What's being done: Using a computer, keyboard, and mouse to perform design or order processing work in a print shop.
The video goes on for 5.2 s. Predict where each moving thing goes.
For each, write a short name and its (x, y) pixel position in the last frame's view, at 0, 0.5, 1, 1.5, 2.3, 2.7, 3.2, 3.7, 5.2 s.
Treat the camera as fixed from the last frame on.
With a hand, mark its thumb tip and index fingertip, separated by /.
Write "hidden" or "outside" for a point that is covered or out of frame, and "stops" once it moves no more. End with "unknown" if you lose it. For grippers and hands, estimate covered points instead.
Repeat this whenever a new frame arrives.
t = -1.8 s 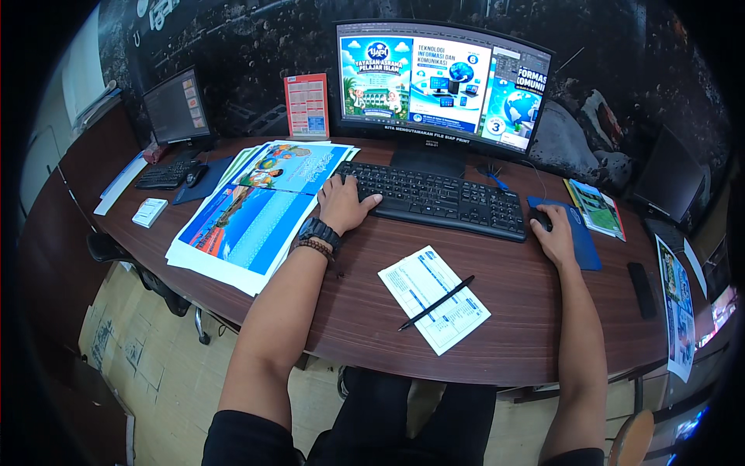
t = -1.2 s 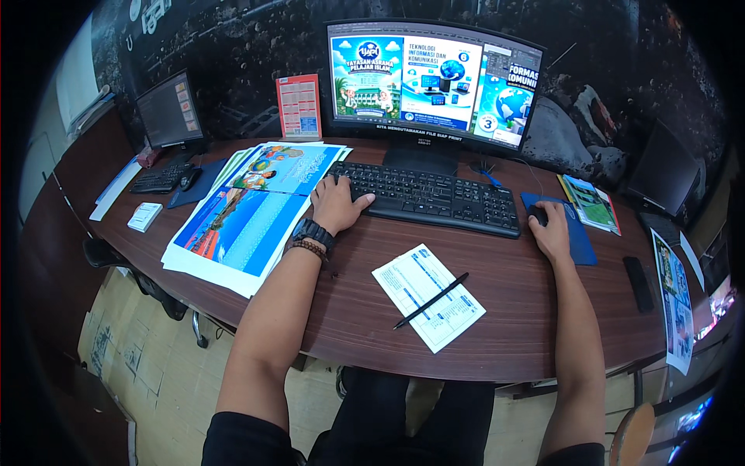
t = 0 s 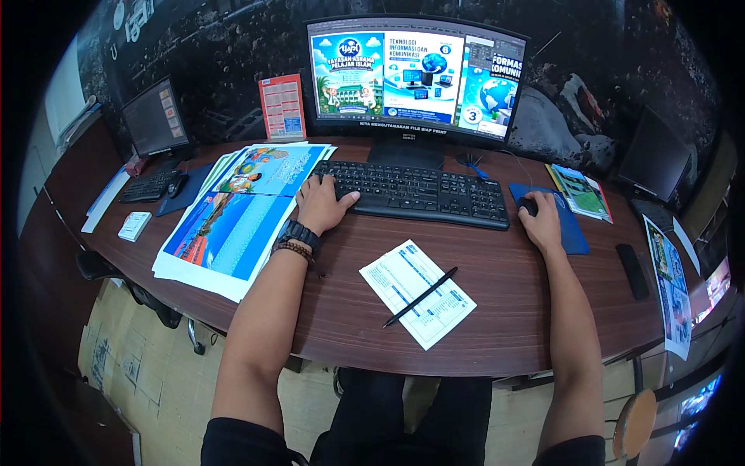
left hand: (356, 196)/(331, 182) (355, 197)/(331, 182) (355, 196)/(331, 183) (353, 196)/(329, 183) (362, 199)/(336, 183) (362, 198)/(337, 182) (359, 200)/(333, 183) (399, 177)/(396, 157) outside

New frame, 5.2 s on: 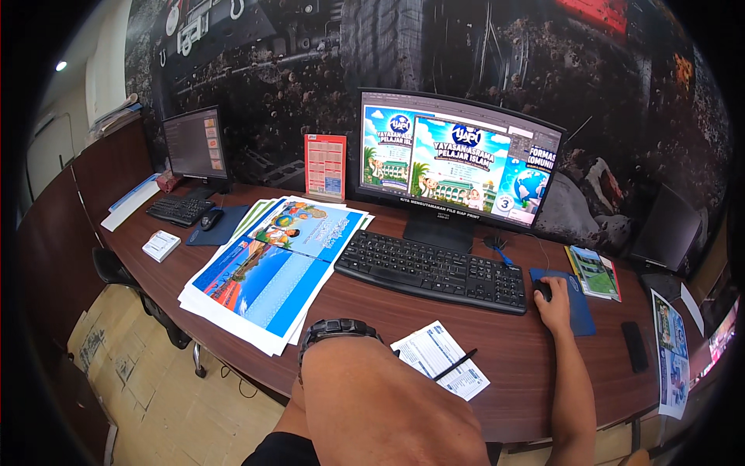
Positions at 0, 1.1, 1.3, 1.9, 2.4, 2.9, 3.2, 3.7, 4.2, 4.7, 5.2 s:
left hand: outside outside outside (399, 249)/(377, 230) (396, 267)/(362, 241) (394, 278)/(359, 244) stops

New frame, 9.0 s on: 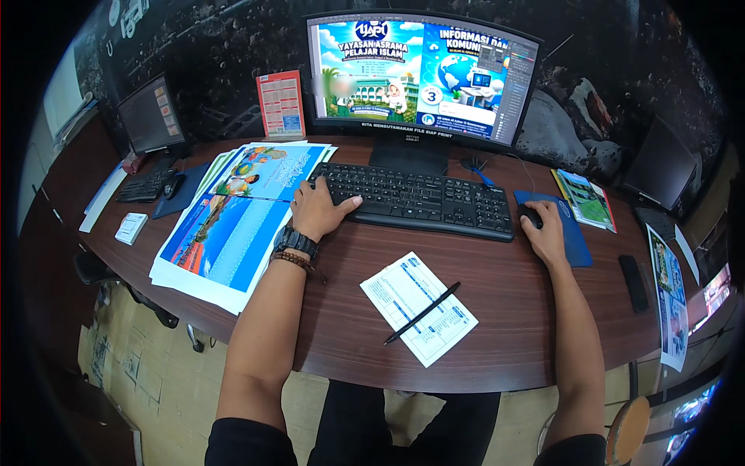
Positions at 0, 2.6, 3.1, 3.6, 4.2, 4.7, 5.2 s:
left hand: (359, 202)/(319, 183) (355, 199)/(316, 201) (355, 200)/(316, 202) (355, 200)/(316, 201) (355, 200)/(318, 200) (365, 205)/(352, 198) (356, 210)/(312, 189)

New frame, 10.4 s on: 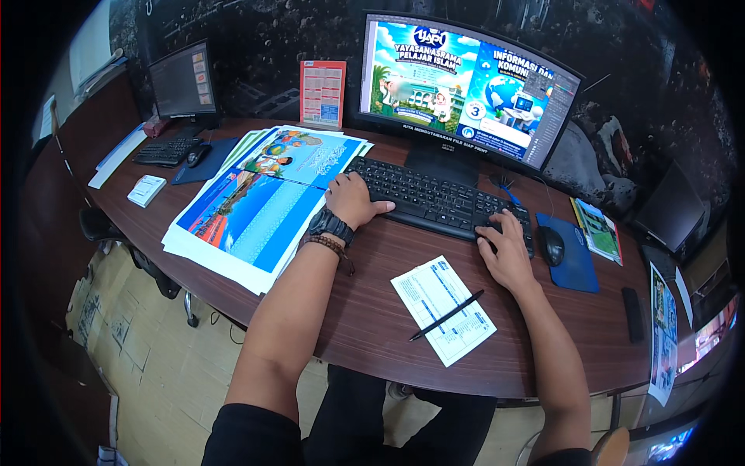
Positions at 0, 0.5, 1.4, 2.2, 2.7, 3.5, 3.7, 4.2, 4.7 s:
right hand: (482, 242)/(481, 231) (487, 239)/(487, 220) (544, 239)/(550, 228) stops

